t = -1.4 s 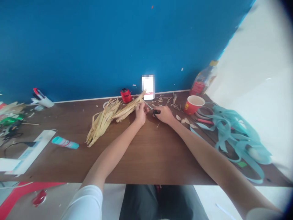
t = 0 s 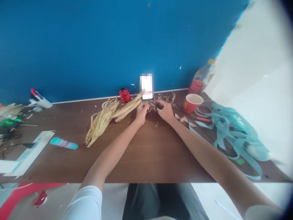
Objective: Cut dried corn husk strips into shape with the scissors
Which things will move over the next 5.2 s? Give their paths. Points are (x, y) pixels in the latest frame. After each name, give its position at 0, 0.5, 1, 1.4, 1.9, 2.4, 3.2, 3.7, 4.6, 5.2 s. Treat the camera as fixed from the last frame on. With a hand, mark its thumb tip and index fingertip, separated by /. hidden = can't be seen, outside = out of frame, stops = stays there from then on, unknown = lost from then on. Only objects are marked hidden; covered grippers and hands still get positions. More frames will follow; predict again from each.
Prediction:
black-handled scissors: (157, 103) (159, 102) (160, 102) (160, 101) (157, 103) (152, 108) stops
small dried corn husk piece: (147, 105) (152, 107) (156, 107) (151, 105) (147, 104) (143, 102) stops
left hand: (151, 104)/(146, 108) (154, 106)/(152, 109) (159, 111)/(155, 107) (154, 106)/(151, 103) (150, 103)/(147, 104) (147, 102)/(144, 104) (146, 102)/(144, 105) stops
right hand: (156, 108)/(153, 103) (155, 106)/(155, 101) (158, 105)/(158, 99) (159, 105)/(158, 99) (158, 107)/(155, 103) (153, 112)/(151, 109) (153, 112)/(151, 109) stops

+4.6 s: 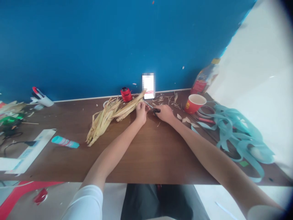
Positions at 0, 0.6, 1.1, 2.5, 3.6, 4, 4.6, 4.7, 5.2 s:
black-handled scissors: (153, 109) (153, 108) (153, 108) (159, 102) (159, 103) (158, 103) (154, 107) stops
small dried corn husk piece: (143, 101) (143, 101) (143, 101) (151, 102) (154, 105) (154, 104) (147, 102) stops
left hand: (145, 100)/(145, 105) (146, 100)/(146, 105) (147, 101)/(145, 106) (152, 103)/(152, 103) (155, 106)/(153, 106) (155, 105)/(154, 106) (148, 102)/(146, 104) stops
right hand: (155, 112)/(152, 110) (154, 112)/(153, 111) (155, 113)/(153, 111) (157, 106)/(156, 102) (156, 107)/(156, 101) (156, 107)/(155, 101) (156, 111)/(153, 108) stops

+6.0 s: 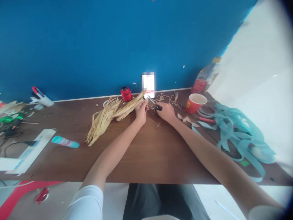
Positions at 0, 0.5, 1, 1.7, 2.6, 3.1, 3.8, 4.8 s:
black-handled scissors: (156, 105) (158, 103) (158, 103) (161, 102) (158, 103) (155, 106) stops
small dried corn husk piece: (147, 101) (150, 101) (152, 103) (152, 104) (152, 104) (148, 103) (146, 102) (150, 103)
left hand: (148, 102)/(146, 102) (151, 102)/(149, 104) (152, 102)/(150, 103) (153, 106)/(152, 104) (153, 105)/(153, 105) (150, 101)/(147, 103) (149, 101)/(147, 103) (152, 102)/(150, 105)
right hand: (158, 109)/(154, 107) (158, 107)/(156, 102) (157, 108)/(155, 103) (156, 106)/(157, 100) (157, 107)/(156, 101) (156, 110)/(154, 108) (157, 109)/(154, 106) (158, 109)/(154, 104)

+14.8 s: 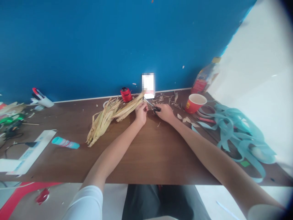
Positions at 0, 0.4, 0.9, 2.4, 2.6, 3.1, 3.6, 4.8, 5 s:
black-handled scissors: (154, 108) (154, 108) (155, 106) (158, 103) (158, 103) (156, 105) (154, 107) stops
small dried corn husk piece: (144, 102) (145, 102) (146, 102) (153, 105) (152, 105) (147, 104) (143, 101) stops
left hand: (148, 103)/(146, 105) (148, 102)/(146, 104) (148, 102)/(147, 104) (156, 107)/(155, 106) (155, 106)/(155, 107) (149, 102)/(149, 103) (146, 100)/(146, 105) stops
right hand: (156, 111)/(153, 110) (156, 111)/(153, 110) (157, 110)/(154, 109) (156, 107)/(155, 102) (156, 108)/(154, 103) (158, 109)/(154, 105) (156, 111)/(153, 108) stops

